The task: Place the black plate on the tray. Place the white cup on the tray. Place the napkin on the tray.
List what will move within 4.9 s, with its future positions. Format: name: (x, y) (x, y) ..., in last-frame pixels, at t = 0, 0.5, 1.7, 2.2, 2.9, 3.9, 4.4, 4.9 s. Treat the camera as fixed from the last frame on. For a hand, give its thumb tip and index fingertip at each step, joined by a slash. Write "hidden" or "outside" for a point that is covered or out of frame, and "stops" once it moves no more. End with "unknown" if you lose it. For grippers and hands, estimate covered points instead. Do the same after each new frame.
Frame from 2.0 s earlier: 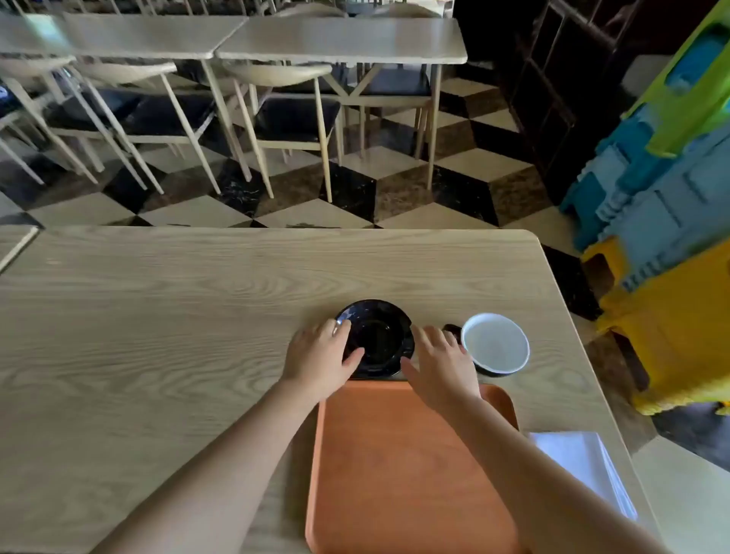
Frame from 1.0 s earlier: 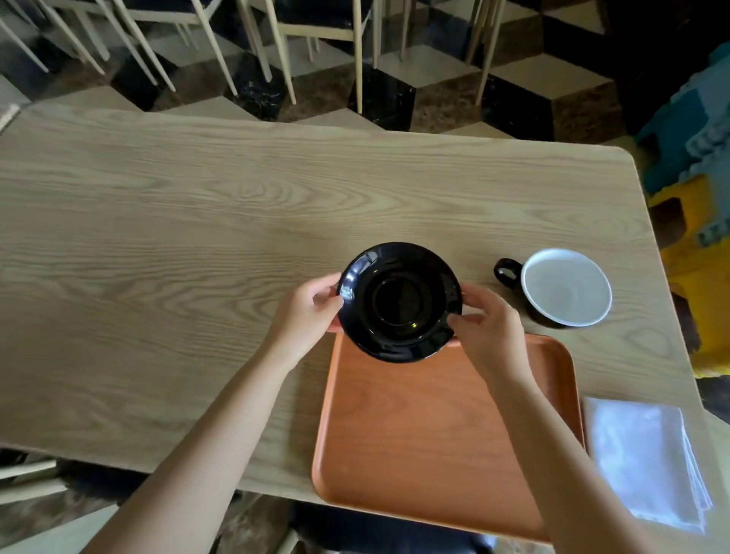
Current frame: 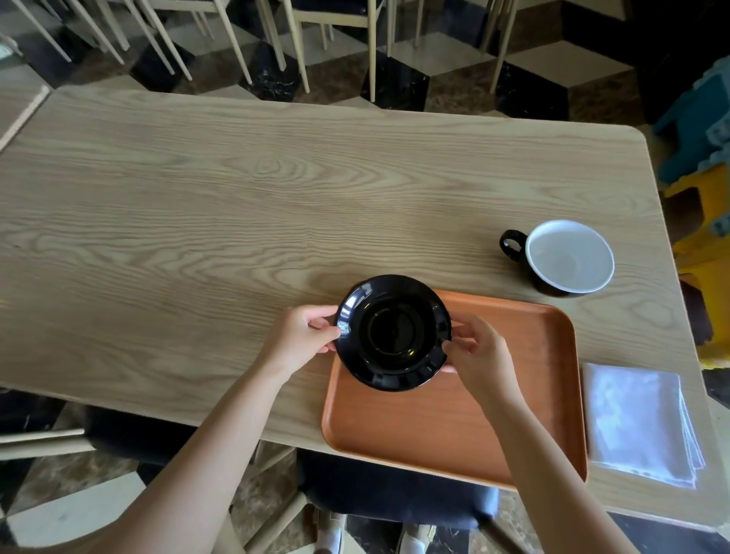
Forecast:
white cup with black handle: (568, 258) (568, 258) (546, 312) (544, 324) stops
folded white napkin: (640, 423) (640, 423) (640, 423) (640, 423) (640, 423) (659, 434) (539, 425) (519, 422)
left hand: (336, 331)/(338, 305) (438, 304)/(441, 277) (505, 349)/(506, 310) (506, 360)/(503, 320) (611, 460)/(617, 413) (612, 443)/(604, 402) (505, 436)/(492, 380) (492, 460)/(494, 407)
right hand: (449, 345)/(441, 315) (514, 320)/(522, 294) (572, 366)/(577, 318) (570, 371)/(573, 325) (647, 425)/(659, 388) (705, 443)/(717, 408) (581, 447)/(586, 401) (550, 469)/(555, 418)

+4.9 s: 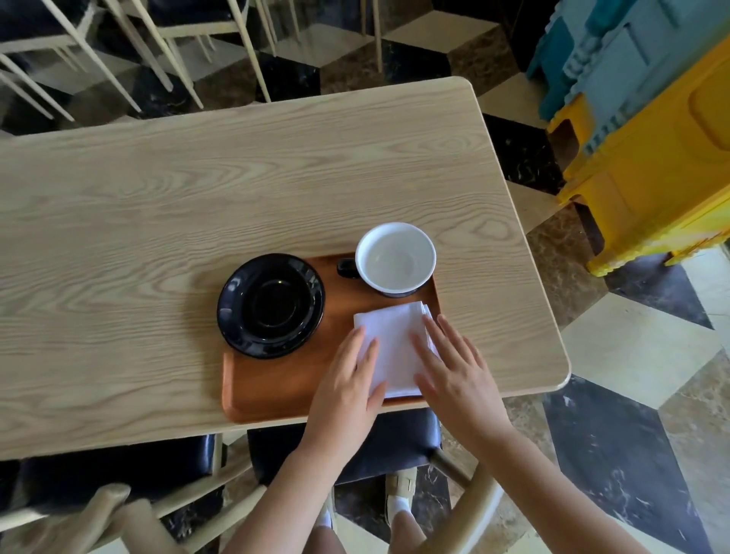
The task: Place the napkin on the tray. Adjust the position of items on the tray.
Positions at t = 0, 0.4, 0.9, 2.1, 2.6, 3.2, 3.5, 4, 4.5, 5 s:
black plate: (271, 305) (271, 305) (271, 305) (274, 335) stops
white cup with black handle: (395, 259) (395, 259) (395, 259) (395, 259) (395, 259) (396, 258) (395, 261) (372, 271) stops
left hand: (381, 388)/(373, 343) (391, 390)/(383, 347) (290, 365)/(288, 335) (239, 410)/(249, 380) (247, 388)/(254, 361) (363, 261)/(358, 267) (361, 262)/(357, 259) (337, 272)/(339, 266) (324, 292)/(327, 274) (394, 389)/(395, 344)
right hand: (427, 380)/(421, 336) (421, 377)/(420, 346) (346, 359)/(336, 322) (315, 397)/(309, 374) (313, 373)/(309, 353) (422, 259)/(427, 233) (434, 259)/(423, 235) (409, 268)/(394, 244) (422, 307)/(416, 282) (419, 370)/(416, 331)

